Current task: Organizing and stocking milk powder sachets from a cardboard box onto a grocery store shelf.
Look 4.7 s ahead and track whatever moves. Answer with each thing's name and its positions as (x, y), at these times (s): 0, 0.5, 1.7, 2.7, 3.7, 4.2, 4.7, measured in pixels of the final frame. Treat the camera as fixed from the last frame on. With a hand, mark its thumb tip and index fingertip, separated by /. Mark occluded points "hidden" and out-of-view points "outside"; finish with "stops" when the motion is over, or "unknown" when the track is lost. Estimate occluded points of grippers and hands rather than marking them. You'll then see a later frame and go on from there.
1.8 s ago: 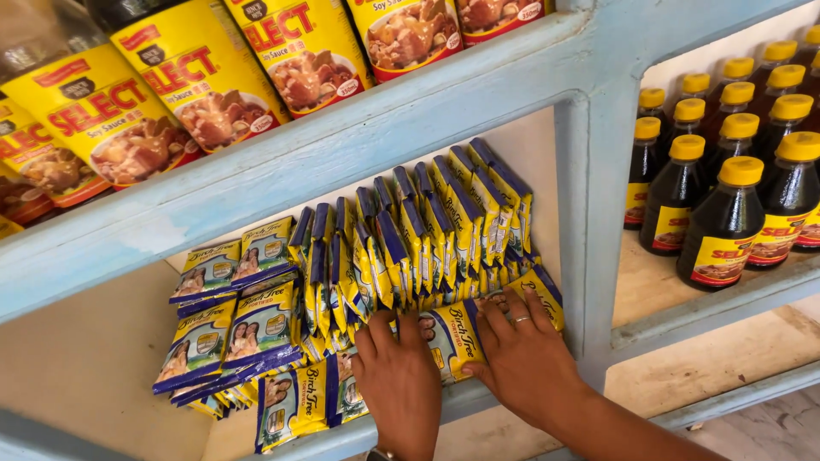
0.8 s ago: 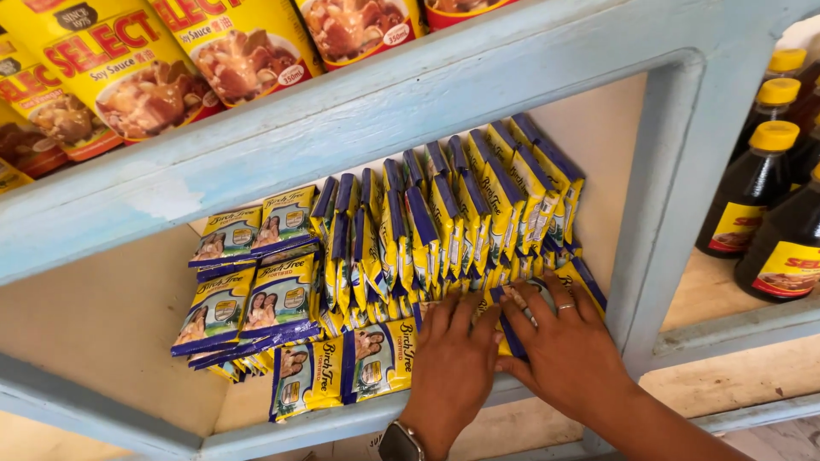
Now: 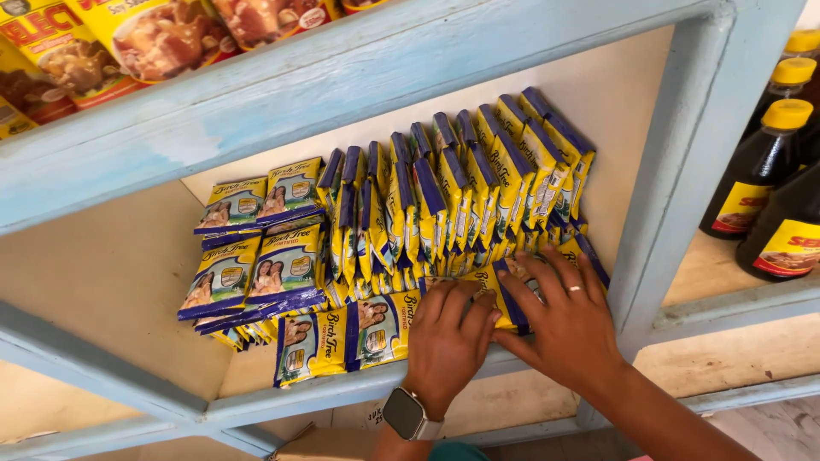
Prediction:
yellow and blue Birch Tree twin sachet: (509, 297) (542, 286) stops
yellow and blue Birch Tree twin sachet: hidden hidden outside outside (336, 342) (341, 342) (341, 334)
left hand: (494, 312)/(488, 295) outside/(351, 445) outside unknown
right hand: (494, 330)/(508, 272) outside/(374, 457) outside outside (377, 367)/(351, 338) (383, 369)/(356, 337) (374, 389)/(344, 360)

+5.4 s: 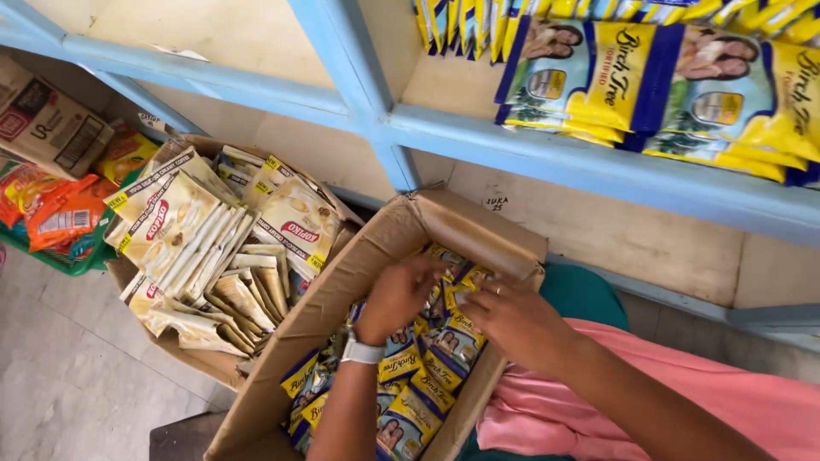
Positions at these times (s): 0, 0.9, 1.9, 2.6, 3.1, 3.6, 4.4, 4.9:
yellow and blue Birch Tree twin sachet: hidden hidden (504, 331) outside outside outside outside outside
left hand: (434, 277)/(443, 266) (412, 300)/(410, 276) (500, 350)/(484, 309) (691, 187)/(683, 147) outside outside (742, 302)/(793, 238) (451, 323)/(449, 312)
right hand: (487, 327)/(465, 305) (477, 334)/(464, 308) (518, 341)/(509, 317) outside outside outside outside (501, 377)/(480, 338)

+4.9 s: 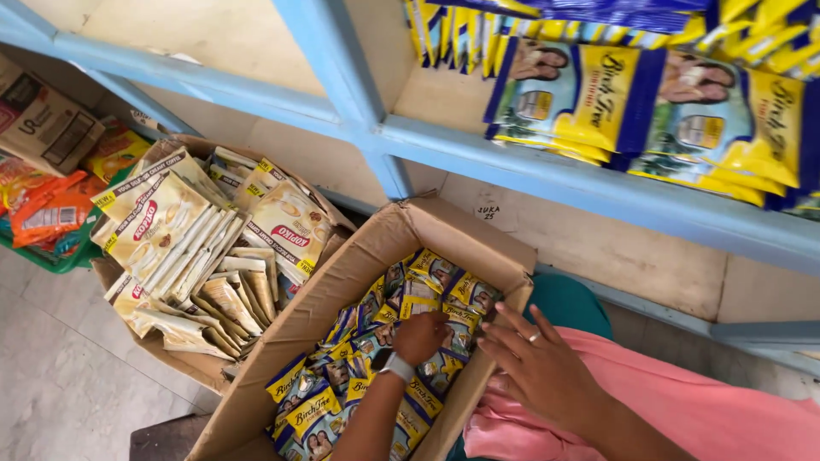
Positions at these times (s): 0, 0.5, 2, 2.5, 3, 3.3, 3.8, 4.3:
yellow and blue Birch Tree twin sachet: hidden hidden (420, 318) (480, 320) (583, 325) (588, 137) (603, 115) (603, 122)
left hand: (449, 328)/(447, 317) (460, 324)/(444, 307) (383, 342)/(377, 321) unknown
right hand: (500, 384)/(480, 344) (490, 381)/(480, 344) (538, 368)/(539, 315) unknown

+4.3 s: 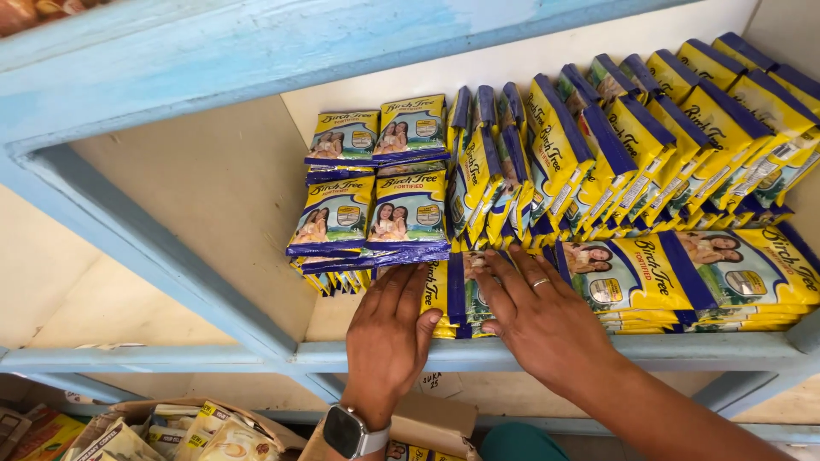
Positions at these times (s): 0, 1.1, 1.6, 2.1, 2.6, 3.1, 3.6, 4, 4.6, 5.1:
yellow and blue Birch Tree twin sachet: hidden hidden hidden hidden hidden hidden hidden outside outside (600, 331)
left hand: (440, 308)/(421, 264) (445, 307)/(433, 269) (412, 399)/(412, 372) outside outside outside outside outside outside (527, 385)/(503, 336)
right hand: (484, 328)/(480, 265) (457, 372)/(456, 305) outside/(443, 439) outside outside outside outside outside (565, 454)/(545, 454) (715, 361)/(699, 335)

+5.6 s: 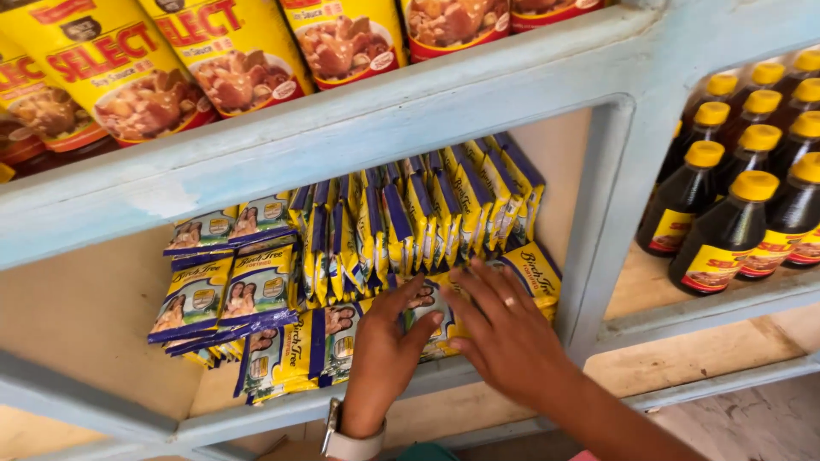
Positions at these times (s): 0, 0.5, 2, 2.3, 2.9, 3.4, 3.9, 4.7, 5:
yellow and blue Birch Tree twin sachet: (477, 297) (470, 299) (451, 310) stops
yellow and blue Birch Tree twin sachet: hidden hidden hidden hidden outside outside outside (317, 367) (319, 345)
left hand: (438, 314)/(421, 278) (460, 322)/(452, 285) outside outside outside outside outside (241, 389)/(211, 383) (247, 360)/(240, 353)
right hand: (456, 344)/(452, 290) (469, 323)/(477, 275) outside outside outside outside outside (353, 383)/(320, 370) (365, 357)/(331, 337)

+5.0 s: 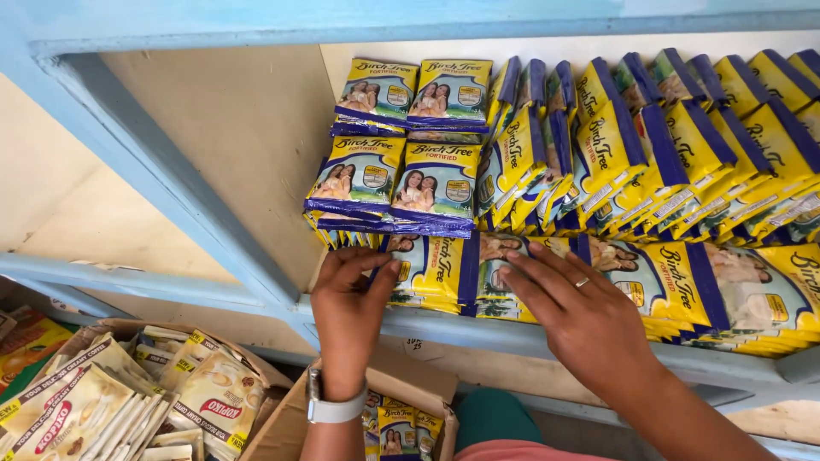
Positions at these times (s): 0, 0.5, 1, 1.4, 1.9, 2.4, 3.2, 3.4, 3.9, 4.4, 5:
yellow and blue Birch Tree twin sachet: hidden hidden hidden hidden hidden outside outside outside (712, 294) (713, 268) (709, 269)
left hand: (393, 266)/(386, 257) (459, 298)/(450, 258) (448, 303)/(442, 259) (368, 432)/(360, 402) outside outside outside/(450, 459) outside (575, 337)/(612, 307) (610, 296)/(645, 273) (694, 312)/(691, 259)
right hand: (543, 304)/(509, 270) (544, 305)/(515, 262) (514, 361)/(496, 315) outside outside outside (514, 458)/(506, 443) outside outside (775, 309)/(764, 288) (714, 285)/(732, 237)

